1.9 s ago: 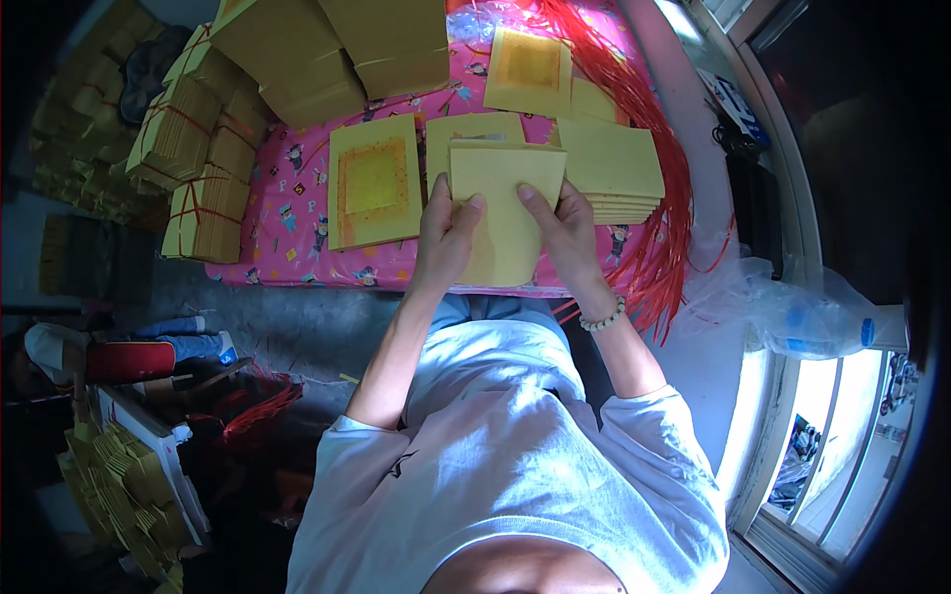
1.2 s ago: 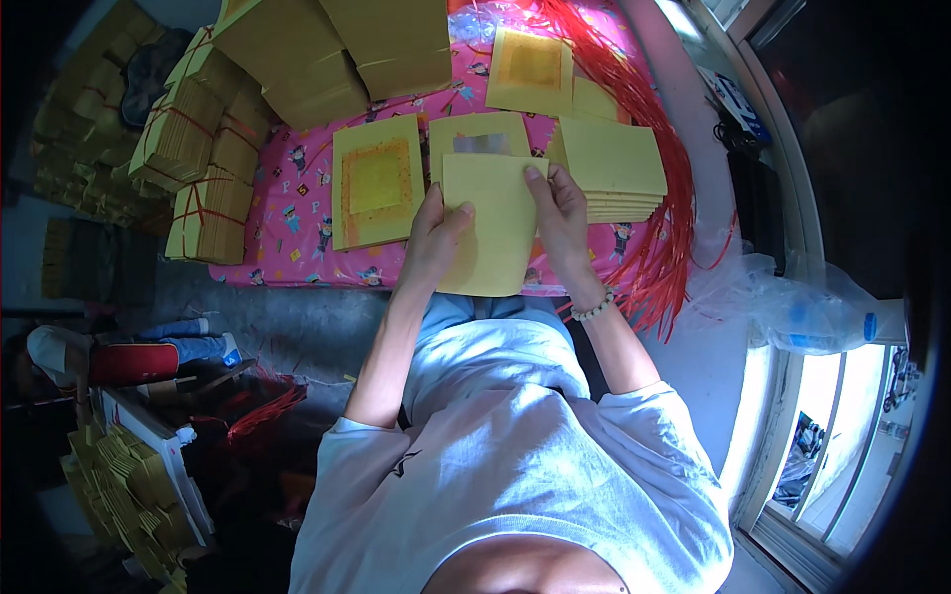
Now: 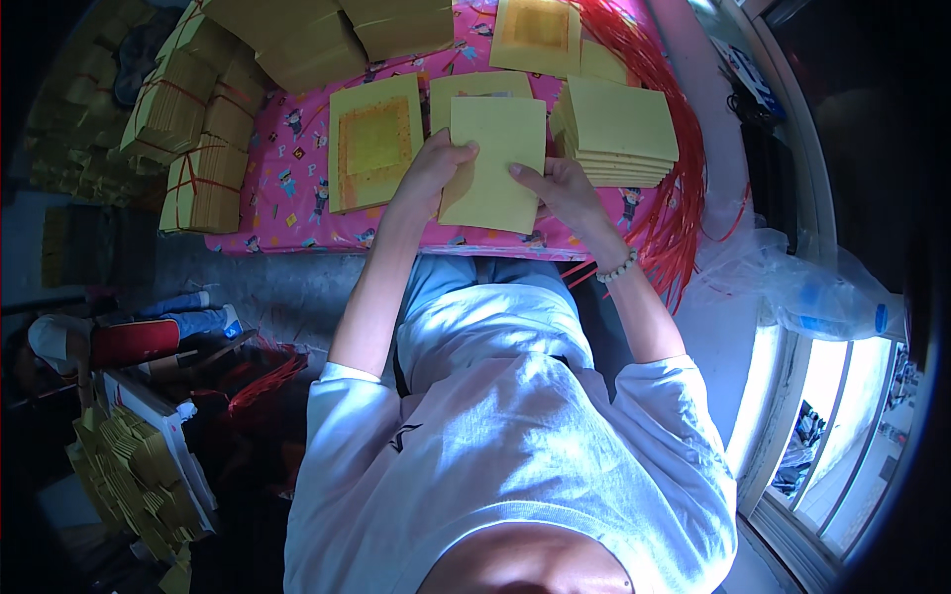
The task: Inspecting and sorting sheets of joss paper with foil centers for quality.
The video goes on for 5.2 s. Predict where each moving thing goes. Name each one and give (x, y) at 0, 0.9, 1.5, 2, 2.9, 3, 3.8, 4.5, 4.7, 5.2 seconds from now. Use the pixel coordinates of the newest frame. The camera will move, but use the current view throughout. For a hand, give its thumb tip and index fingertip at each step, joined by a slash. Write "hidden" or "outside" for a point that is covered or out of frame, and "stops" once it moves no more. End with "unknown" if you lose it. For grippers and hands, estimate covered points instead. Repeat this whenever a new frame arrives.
folded yellow joss paper sheets: (495, 163) (492, 152) (501, 185) (502, 208) (623, 109) (624, 110) (609, 133) (615, 132) stops
left hand: (477, 143)/(480, 135) (472, 135)/(472, 118) (483, 162)/(486, 137) (492, 186)/(498, 156) (586, 73)/(569, 58) (586, 75)/(568, 61) (571, 108)/(556, 92) (583, 113)/(577, 97) (586, 145)/(585, 137) (588, 135)/(585, 129)
right hand: (513, 169)/(511, 180) (525, 197)/(518, 197) (544, 165)/(535, 176) (565, 163)/(557, 170) (682, 117)/(675, 116) (678, 120)/(672, 120) (655, 140)/(656, 144) (655, 146)/(654, 134) (654, 146)/(649, 135) (661, 135)/(656, 124)

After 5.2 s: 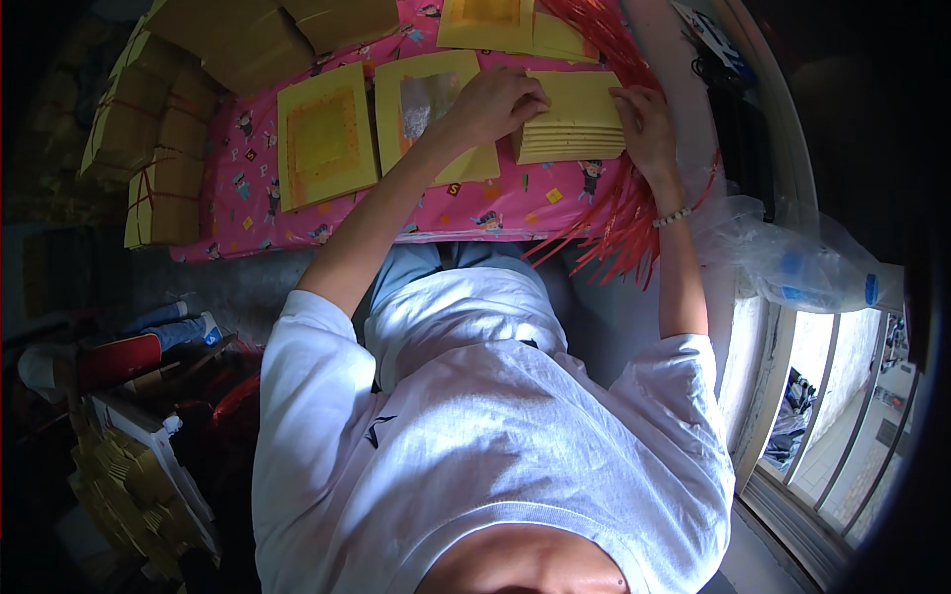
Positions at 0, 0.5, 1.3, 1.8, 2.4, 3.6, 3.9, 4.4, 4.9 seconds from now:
silver-foil joss paper sheets: (429, 113) (429, 113) (433, 116) (431, 117) (431, 115) (448, 127) (454, 126) (457, 122) (450, 120)
left hand: (540, 109)/(538, 103) (525, 89)/(527, 84) (420, 191)/(417, 175) (419, 183)/(415, 180) (427, 185)/(421, 171) (416, 153)/(415, 130) (423, 142)/(412, 115) (429, 135)/(416, 102) (431, 114)/(439, 94)
right hand: (620, 103)/(615, 93) (630, 103)/(626, 91) (464, 182)/(465, 171) (463, 171)/(466, 168) (463, 167)/(466, 163) (440, 176)/(451, 123) (449, 166)/(458, 123) (456, 149)/(468, 106) (463, 104)/(461, 95)

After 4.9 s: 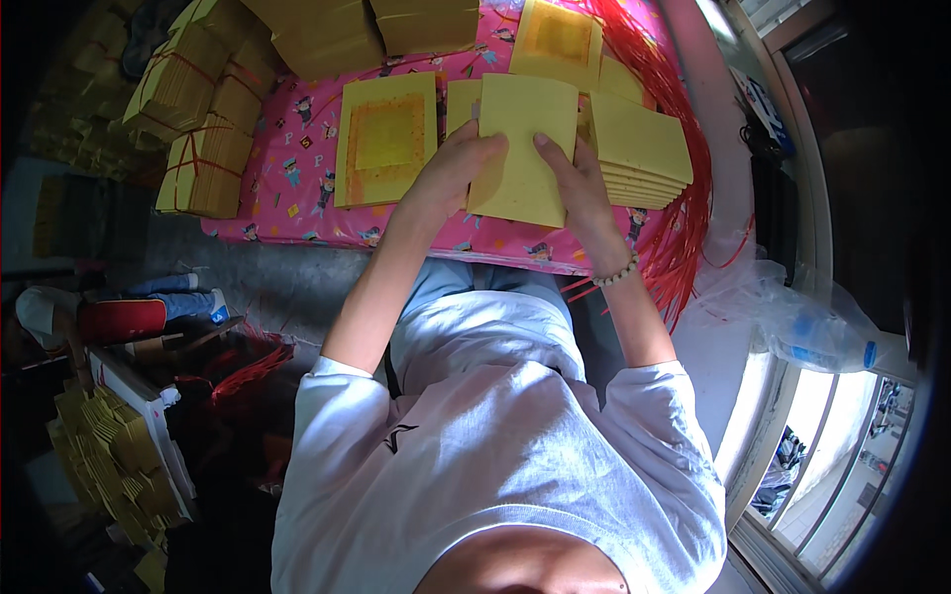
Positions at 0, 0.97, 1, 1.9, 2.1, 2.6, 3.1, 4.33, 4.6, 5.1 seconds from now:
silver-foil joss paper sheets: (523, 150) (540, 152) (541, 153) (553, 158) (549, 158) (536, 168) (520, 180) (532, 151) (532, 143) (541, 141)
left hand: (507, 141)/(513, 122) (514, 144)/(505, 111) (514, 145)/(503, 111) (521, 152)/(513, 121) (523, 149)/(518, 124) (510, 148)/(508, 125) (502, 158)/(503, 136) (514, 127)/(517, 112) (515, 121)/(517, 111) (523, 117)/(519, 95)
right hand: (540, 138)/(535, 127) (549, 153)/(545, 137) (549, 155)/(547, 138) (553, 168)/(552, 148) (559, 163)/(556, 142) (574, 138)/(562, 130) (569, 157)/(554, 152) (556, 178)/(550, 188) (560, 181)/(551, 189) (578, 195)/(565, 199)

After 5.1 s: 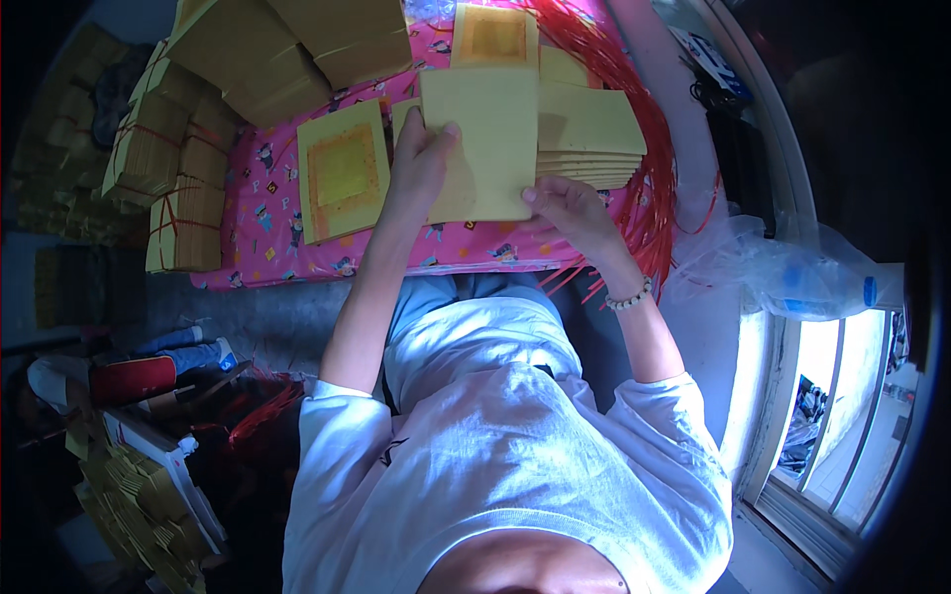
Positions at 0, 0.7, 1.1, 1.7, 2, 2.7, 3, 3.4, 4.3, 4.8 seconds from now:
silver-foil joss paper sheets: (480, 144) (507, 229) (574, 131) (581, 130) (577, 131) (578, 137) (580, 129) (587, 115) stops
left hand: (457, 125)/(452, 104) (500, 204)/(500, 183) (532, 120)/(517, 89) (550, 115)/(528, 97) (546, 121)/(527, 100) (545, 128)/(525, 99) (541, 113)/(529, 88) (538, 131)/(547, 119) (345, 244)/(322, 214) (342, 240)/(331, 225)
right hand: (527, 190)/(517, 196) (569, 212)/(562, 215) (634, 143)/(628, 144) (626, 140)/(625, 144) (624, 141)/(625, 145) (619, 152)/(637, 138) (619, 143)/(629, 134) (631, 126)/(636, 119) (401, 217)/(387, 180) (391, 223)/(389, 204)

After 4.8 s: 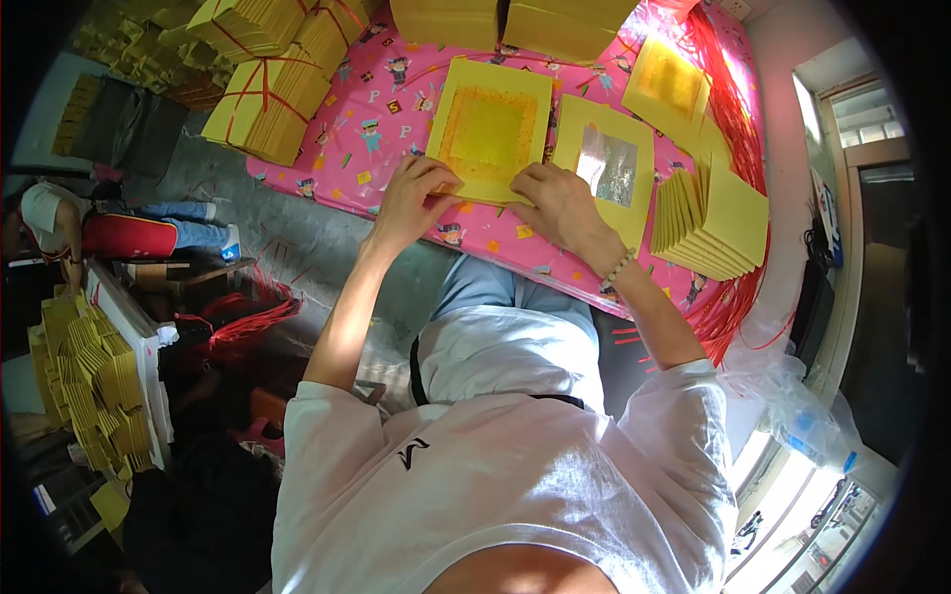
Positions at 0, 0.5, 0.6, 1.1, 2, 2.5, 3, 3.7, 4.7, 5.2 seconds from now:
gold-foil joss paper sheets: (490, 131) (490, 129) (488, 129) (490, 128) (491, 129) (496, 108) (487, 121) (521, 150) (529, 162) (532, 165)
left hand: (454, 200)/(451, 180) (451, 180)/(450, 178) (451, 179)/(449, 177) (452, 175)/(447, 175) (458, 186)/(451, 179) (453, 143)/(456, 126) (468, 161)/(466, 133) (508, 158)/(495, 118) (504, 89)/(504, 84) (516, 96)/(516, 83)
right hand: (516, 210)/(522, 190) (520, 185)/(527, 184) (519, 184)/(527, 184) (520, 182)/(527, 181) (514, 188)/(524, 183) (520, 148)/(563, 95) (493, 174)/(510, 111) (528, 170)/(530, 135) (550, 150)/(535, 142) (552, 154)/(542, 144)

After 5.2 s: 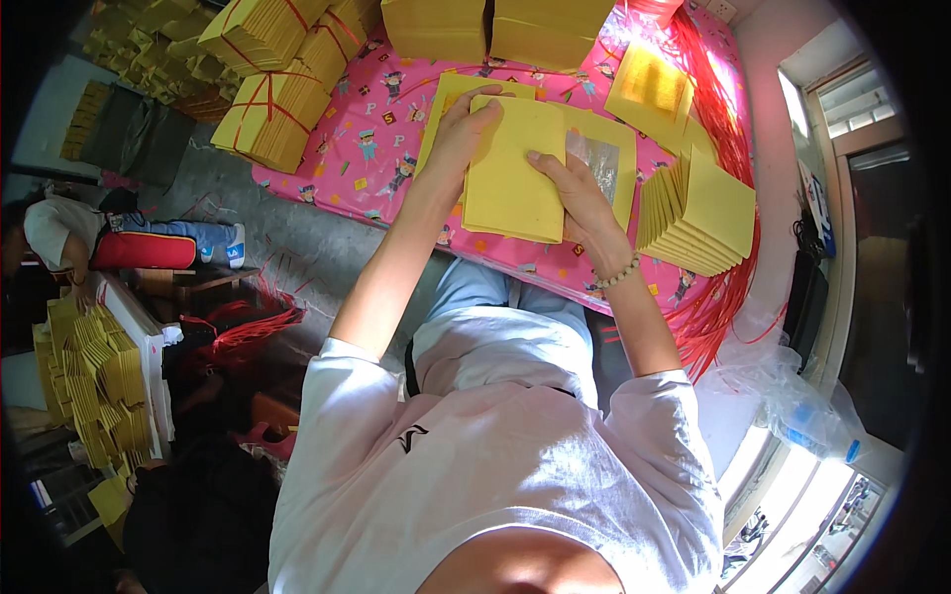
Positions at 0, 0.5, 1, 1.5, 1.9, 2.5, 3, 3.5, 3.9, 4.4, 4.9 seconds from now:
gold-foil joss paper sheets: (516, 168) (524, 162) (523, 159) (528, 159) (543, 168) (549, 172) (528, 179) (520, 193) (512, 198) (499, 189) (486, 175)
left hand: (497, 102)/(499, 91) (494, 121)/(492, 112) (499, 136)/(502, 127) (505, 136)/(510, 130) (510, 147)/(512, 138) (511, 161)/(512, 148) (498, 159)/(502, 147) (490, 170)/(493, 160) (485, 173)/(491, 155) (473, 168)/(481, 152) (458, 156)/(465, 139)
right hand: (532, 155)/(524, 147) (538, 151)/(538, 133) (541, 138)/(531, 130) (544, 141)/(537, 129) (554, 161)/(555, 137) (554, 184)/(561, 150) (563, 149)/(555, 137) (573, 149)/(558, 152) (548, 180)/(536, 185) (530, 189)/(521, 195) (517, 199)/(517, 208)

